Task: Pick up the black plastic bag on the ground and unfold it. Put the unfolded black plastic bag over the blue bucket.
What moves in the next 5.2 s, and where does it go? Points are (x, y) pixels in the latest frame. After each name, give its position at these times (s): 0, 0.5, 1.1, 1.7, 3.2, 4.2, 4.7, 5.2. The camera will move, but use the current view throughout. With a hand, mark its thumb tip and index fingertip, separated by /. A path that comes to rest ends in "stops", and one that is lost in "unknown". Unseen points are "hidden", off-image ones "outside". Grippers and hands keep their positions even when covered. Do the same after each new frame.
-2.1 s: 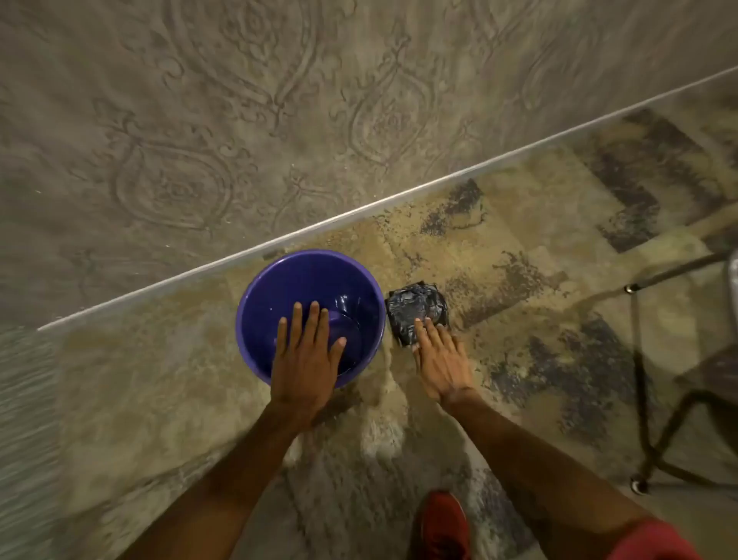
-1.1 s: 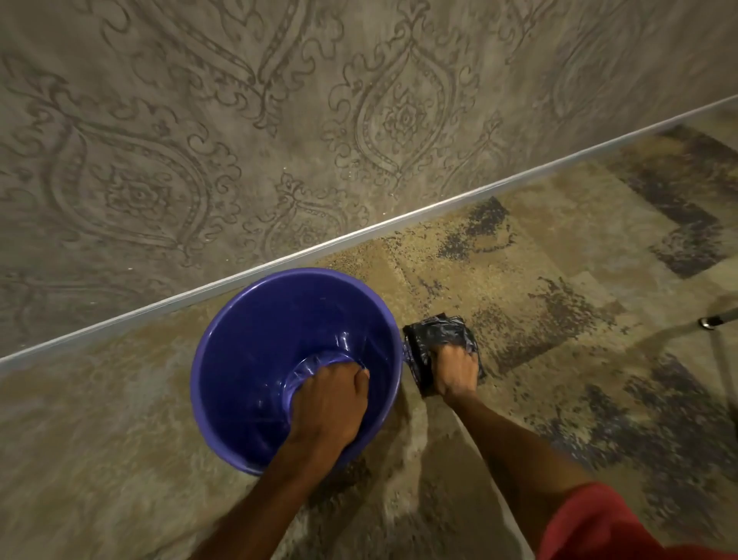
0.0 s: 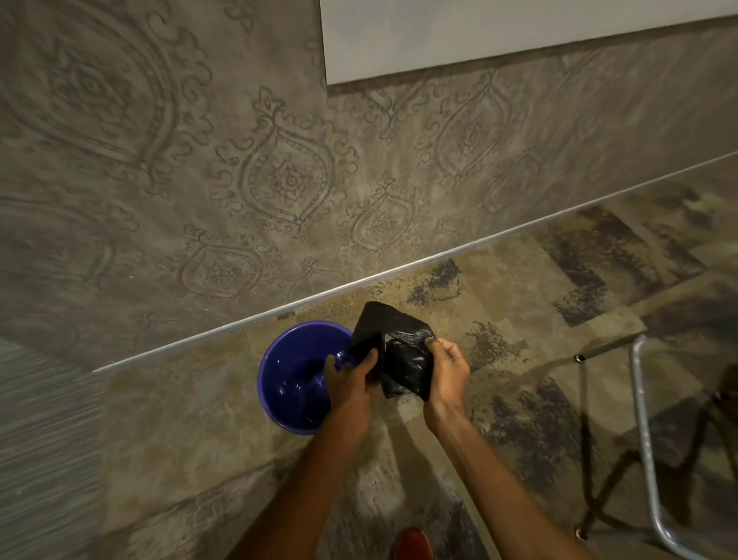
black plastic bag: (394, 346) (365, 329) (318, 377) (288, 360) (257, 344) (289, 375) (290, 378) (299, 353)
left hand: (377, 355)/(337, 355) (319, 369)/(324, 381) (286, 316)/(301, 332) (273, 362)/(284, 376) (227, 337)/(226, 335) (203, 397)/(212, 395) (223, 342)/(239, 343) (228, 395)/(254, 397)
right hand: (426, 342)/(428, 347) (443, 266)/(433, 285) (337, 351)/(340, 352) (330, 299)/(332, 309) (344, 285)/(338, 295) (411, 337)/(398, 326) (344, 333)/(346, 340) (367, 294)/(369, 297)

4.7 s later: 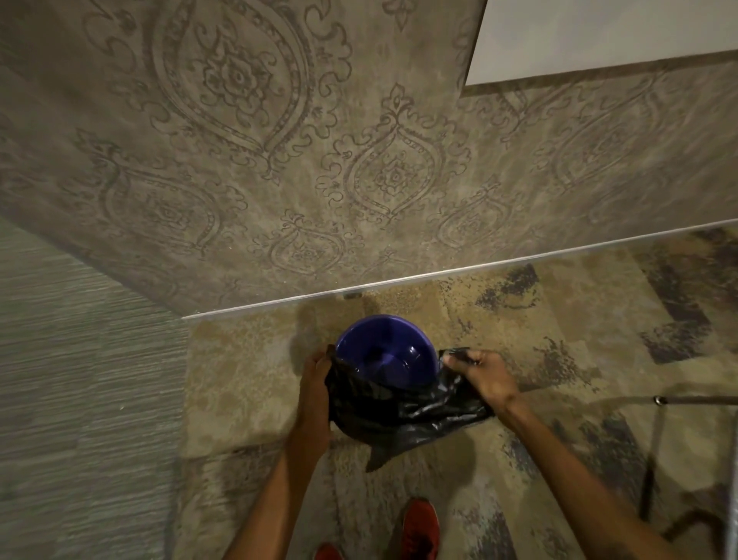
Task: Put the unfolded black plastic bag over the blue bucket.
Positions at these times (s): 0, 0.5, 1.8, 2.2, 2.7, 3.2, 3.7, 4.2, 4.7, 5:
black plastic bag: (401, 410) (410, 383) (389, 366) (390, 376) (385, 392) (385, 388) (381, 386) (380, 389) (383, 397) (386, 394)
left hand: (331, 351)/(344, 353) (327, 399)/(353, 409) (369, 388)/(343, 340) (373, 393)/(344, 343) (348, 404)/(333, 367) (337, 397)/(330, 361) (334, 378)/(330, 361) (339, 403)/(330, 391) (331, 403)/(331, 398) (334, 383)/(333, 385)
right hand: (444, 361)/(444, 366) (473, 324)/(470, 323) (437, 376)/(427, 339) (438, 391)/(435, 350) (421, 401)/(429, 369) (439, 383)/(434, 379) (441, 373)/(434, 377) (437, 387)/(434, 381) (437, 382)/(438, 381) (433, 372)/(435, 371)

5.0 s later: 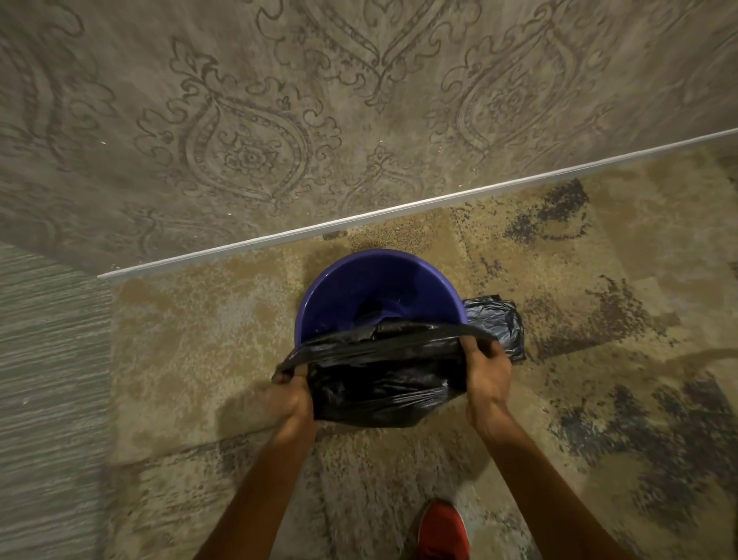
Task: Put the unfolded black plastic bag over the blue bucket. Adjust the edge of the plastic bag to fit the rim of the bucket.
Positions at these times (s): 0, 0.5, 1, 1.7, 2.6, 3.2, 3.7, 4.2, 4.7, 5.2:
black plastic bag: (386, 373) (382, 357) (379, 353) (383, 346) (380, 340) (385, 347) (381, 351) (380, 360) stops
left hand: (301, 360)/(301, 363) (297, 310)/(288, 334) (308, 291)/(313, 280) (327, 278)/(328, 274) (322, 261)/(329, 261) (330, 263)/(332, 262) (322, 267)/(326, 269) (322, 284)/(332, 290) (330, 272)/(335, 287) (328, 273)/(335, 292)
right hand: (464, 334)/(466, 332) (450, 300)/(465, 306) (435, 291)/(433, 264) (426, 260)/(426, 258) (423, 250)/(420, 256) (405, 261)/(403, 259) (395, 251)/(404, 264) (394, 270)/(391, 274) (434, 286)/(432, 277) (452, 290)/(442, 286)

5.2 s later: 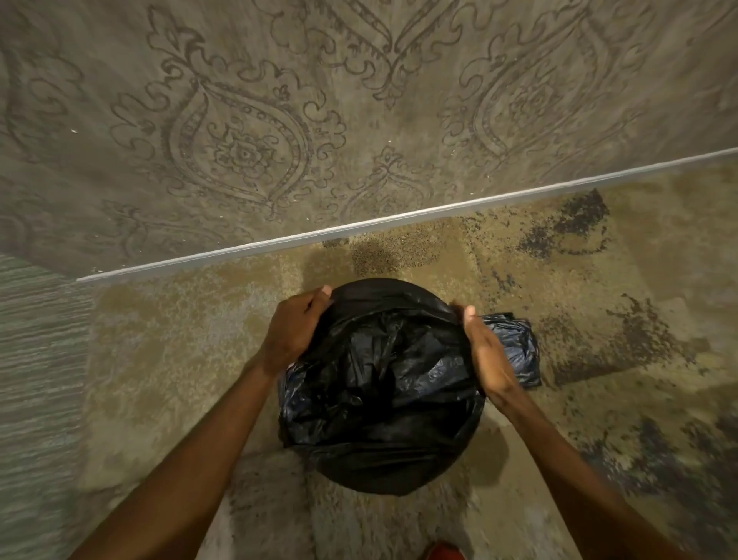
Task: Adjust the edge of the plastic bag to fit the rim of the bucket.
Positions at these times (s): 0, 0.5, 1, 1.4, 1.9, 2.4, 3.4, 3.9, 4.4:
left hand: (326, 286)/(333, 308) (307, 308)/(314, 308) (307, 318)/(317, 309) (310, 317)/(318, 324) (358, 385)/(366, 353) (370, 384)/(380, 350) (390, 459)/(376, 409) (381, 428)/(370, 387) (385, 432)/(370, 395)
right hand: (469, 310)/(456, 304) (464, 342)/(470, 321) (482, 358)/(487, 347) (472, 351)/(480, 342) (400, 412)/(399, 379) (400, 405)/(398, 376) (368, 371)/(372, 362) (363, 388)/(371, 367) (376, 402)/(383, 392)

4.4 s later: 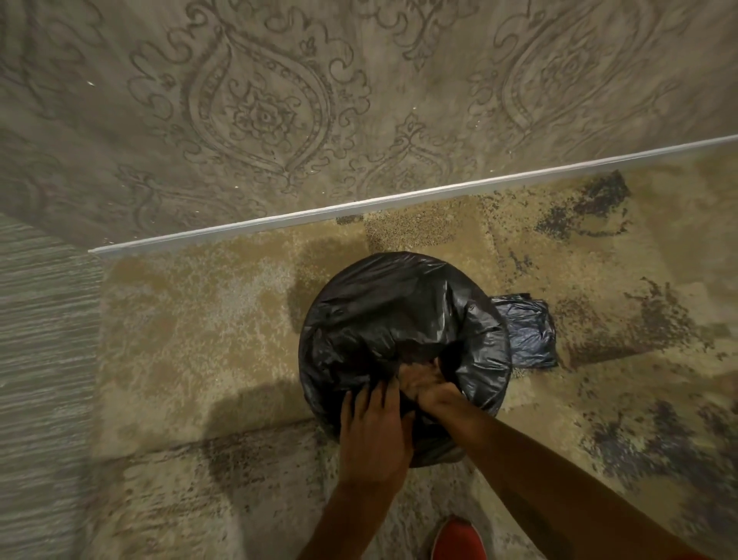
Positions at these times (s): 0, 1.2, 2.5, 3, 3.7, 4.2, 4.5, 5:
black plastic bag: (405, 354) (403, 353) (404, 357) (403, 358) (322, 358) (156, 291) (142, 272) (147, 272)
blue plastic bucket: (405, 358) (405, 358) (405, 358) (403, 357) (330, 357) (169, 291) (151, 274) (153, 278)
left hand: (410, 403)/(392, 366) (382, 346)/(380, 327) (335, 408)/(327, 405) (333, 422)/(331, 428) (258, 436)/(251, 436) (100, 362)/(99, 369) (93, 335)/(96, 341) (100, 334)/(107, 336)
right hand: (395, 376)/(401, 367) (395, 393)/(393, 384) (471, 415)/(480, 387) (486, 429)/(479, 436) (402, 418)/(412, 418) (234, 341)/(248, 340) (208, 317)/(221, 308) (209, 313)/(225, 300)

